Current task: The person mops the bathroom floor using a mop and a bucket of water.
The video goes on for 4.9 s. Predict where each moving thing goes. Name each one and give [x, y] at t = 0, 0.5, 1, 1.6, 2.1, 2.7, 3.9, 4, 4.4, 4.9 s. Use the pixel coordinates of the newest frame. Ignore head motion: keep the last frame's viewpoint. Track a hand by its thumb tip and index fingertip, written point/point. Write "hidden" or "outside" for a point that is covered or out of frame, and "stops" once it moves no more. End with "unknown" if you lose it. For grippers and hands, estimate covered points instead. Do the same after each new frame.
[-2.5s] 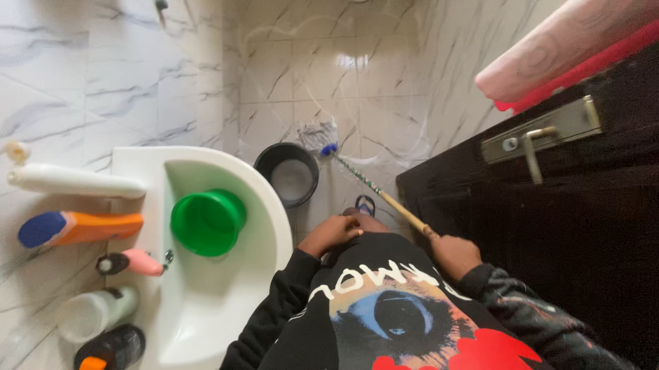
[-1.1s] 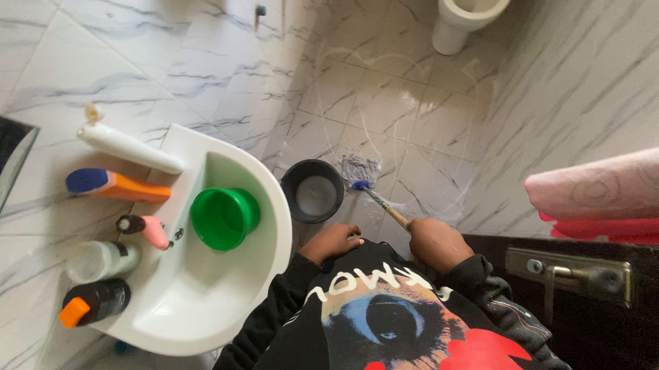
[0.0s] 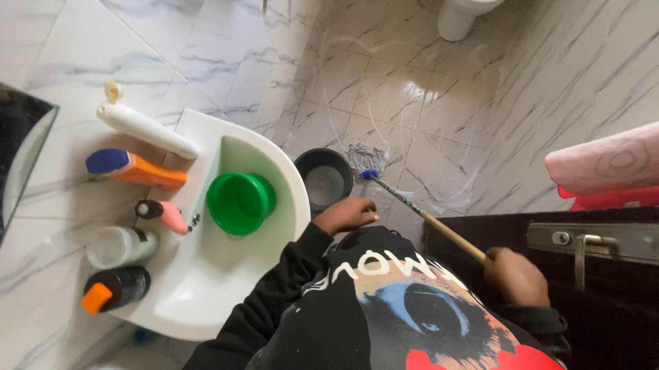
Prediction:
string mop with blue head and wooden handle: [417, 210] [416, 229] [361, 148] [351, 136] [393, 173] [392, 199] [401, 156] [407, 170] [417, 236] [422, 216]
left hand: [377, 218]/[372, 210] [362, 224]/[359, 216] [362, 225]/[358, 218] [342, 200]/[339, 194] [352, 118]/[348, 99] [333, 138]/[321, 117] [353, 108]/[341, 83] [361, 109]/[352, 85] [397, 130]/[397, 105] [390, 138]/[389, 116]
right hand: [489, 263]/[487, 261] [486, 308]/[490, 298] [390, 185]/[386, 189] [390, 174]/[392, 173] [454, 208]/[455, 207] [435, 257]/[427, 248] [449, 203]/[444, 194] [458, 224]/[454, 211] [468, 329]/[468, 314] [457, 291]/[443, 285]

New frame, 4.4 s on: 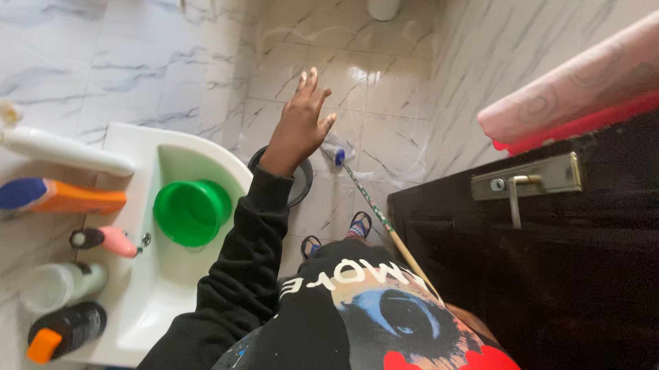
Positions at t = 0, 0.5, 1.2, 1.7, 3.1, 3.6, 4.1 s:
string mop with blue head and wooden handle: [383, 220] [382, 199] [384, 100] [394, 113] [385, 196] [379, 190] [380, 193]
left hand: [334, 119]/[328, 93] [328, 129]/[322, 107] [307, 144]/[292, 124] [318, 143]/[303, 123] [313, 168]/[309, 146] [295, 179]/[290, 159] [300, 181]/[293, 160]
right hand: [446, 299]/[444, 284] [428, 265]/[415, 263] [407, 137]/[408, 138] [415, 165]/[418, 157] [416, 257]/[421, 249] [394, 246]/[401, 230] [394, 247]/[402, 230]

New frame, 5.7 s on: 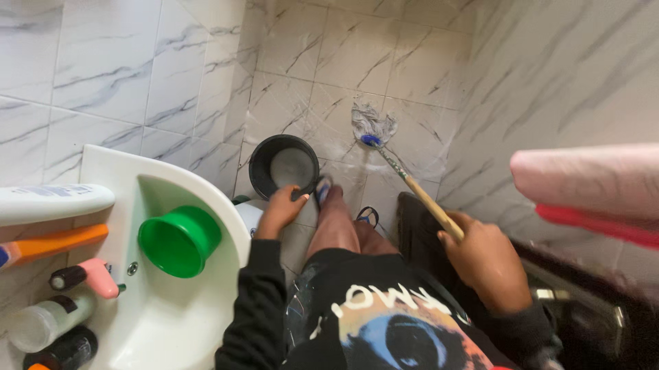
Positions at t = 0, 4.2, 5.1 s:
string mop with blue head and wooden handle: [405, 177] hidden [477, 187]
black bucket of soapy water: [284, 169] [288, 127] [280, 183]
left hand: [306, 197]/[296, 189] [327, 165]/[324, 156] [311, 246]/[309, 246]

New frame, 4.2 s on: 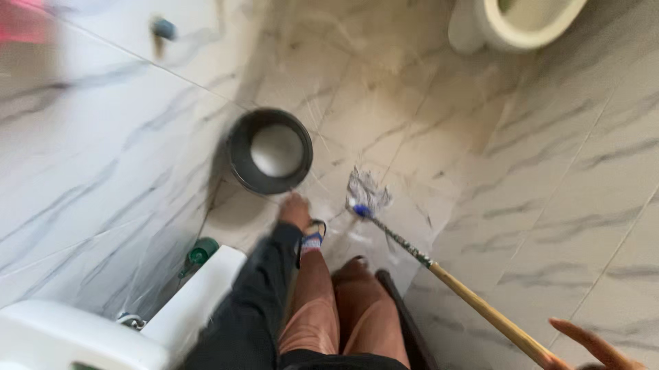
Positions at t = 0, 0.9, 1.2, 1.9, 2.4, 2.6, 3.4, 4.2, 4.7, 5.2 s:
string mop with blue head and wooden handle: hidden outside outside outside [455, 337] [460, 335] [467, 337] [449, 267] [452, 255] [441, 264]
black bucket of soapy water: [270, 151] [258, 212] stops
dark brown door with metal handle: [407, 324] [407, 324] outside outside outside outside outside outside outside outside
left hand: [310, 213]/[308, 200] outside outside outside outside outside outside outside outside outside

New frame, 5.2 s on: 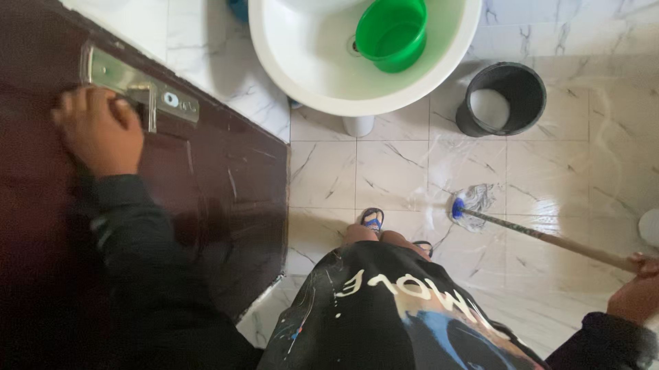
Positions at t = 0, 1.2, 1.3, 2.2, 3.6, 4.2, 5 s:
string mop with blue head and wooden handle: [541, 236] [530, 243] [531, 244] [555, 277] [515, 261] [454, 229] [408, 181]
dark brown door with metal handle: [165, 185] [100, 158] [103, 156] [210, 172] [219, 195] [209, 139] [209, 139]
left hand: [119, 106]/[105, 103] [145, 105]/[144, 99] [145, 104]/[145, 98] [144, 107]/[127, 100] [165, 206]/[142, 220] [180, 184]/[173, 201] [245, 175]/[240, 171]
right hand: outside/[639, 272] [636, 263]/[617, 264] [631, 260]/[614, 259] outside [536, 269]/[535, 274] [457, 238]/[462, 244] [408, 204]/[412, 202]

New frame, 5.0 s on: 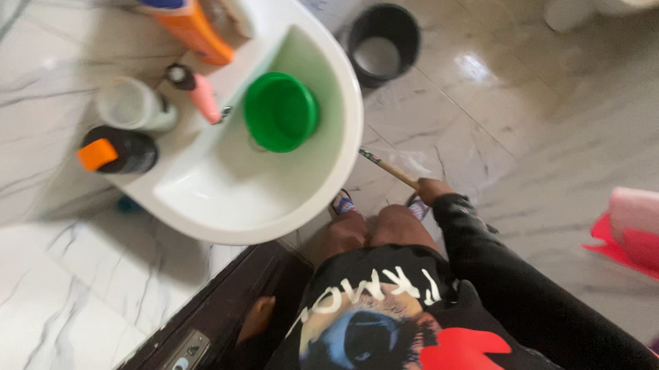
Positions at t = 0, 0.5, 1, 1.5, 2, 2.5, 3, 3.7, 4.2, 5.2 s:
string mop with blue head and wooden handle: [396, 173] [434, 230] [449, 291] [437, 262] [382, 207] [367, 196] [358, 195] [347, 191] [408, 250] [459, 255]
left hand: [277, 296]/[269, 294] [301, 251]/[294, 249] [334, 262]/[327, 252] [313, 234]/[309, 227] [301, 246]/[300, 235] [369, 245]/[380, 227] [363, 224]/[354, 219] [354, 221]/[352, 215] [419, 270]/[417, 261] [460, 289]/[458, 282]
right hand: [414, 191]/[415, 185] [479, 280]/[477, 269] [481, 362]/[479, 355] [453, 330]/[452, 330] [397, 243]/[396, 243] [384, 269]/[385, 253] [374, 257]/[379, 250] [367, 252]/[370, 247] [467, 302]/[458, 304] [497, 308]/[494, 311]

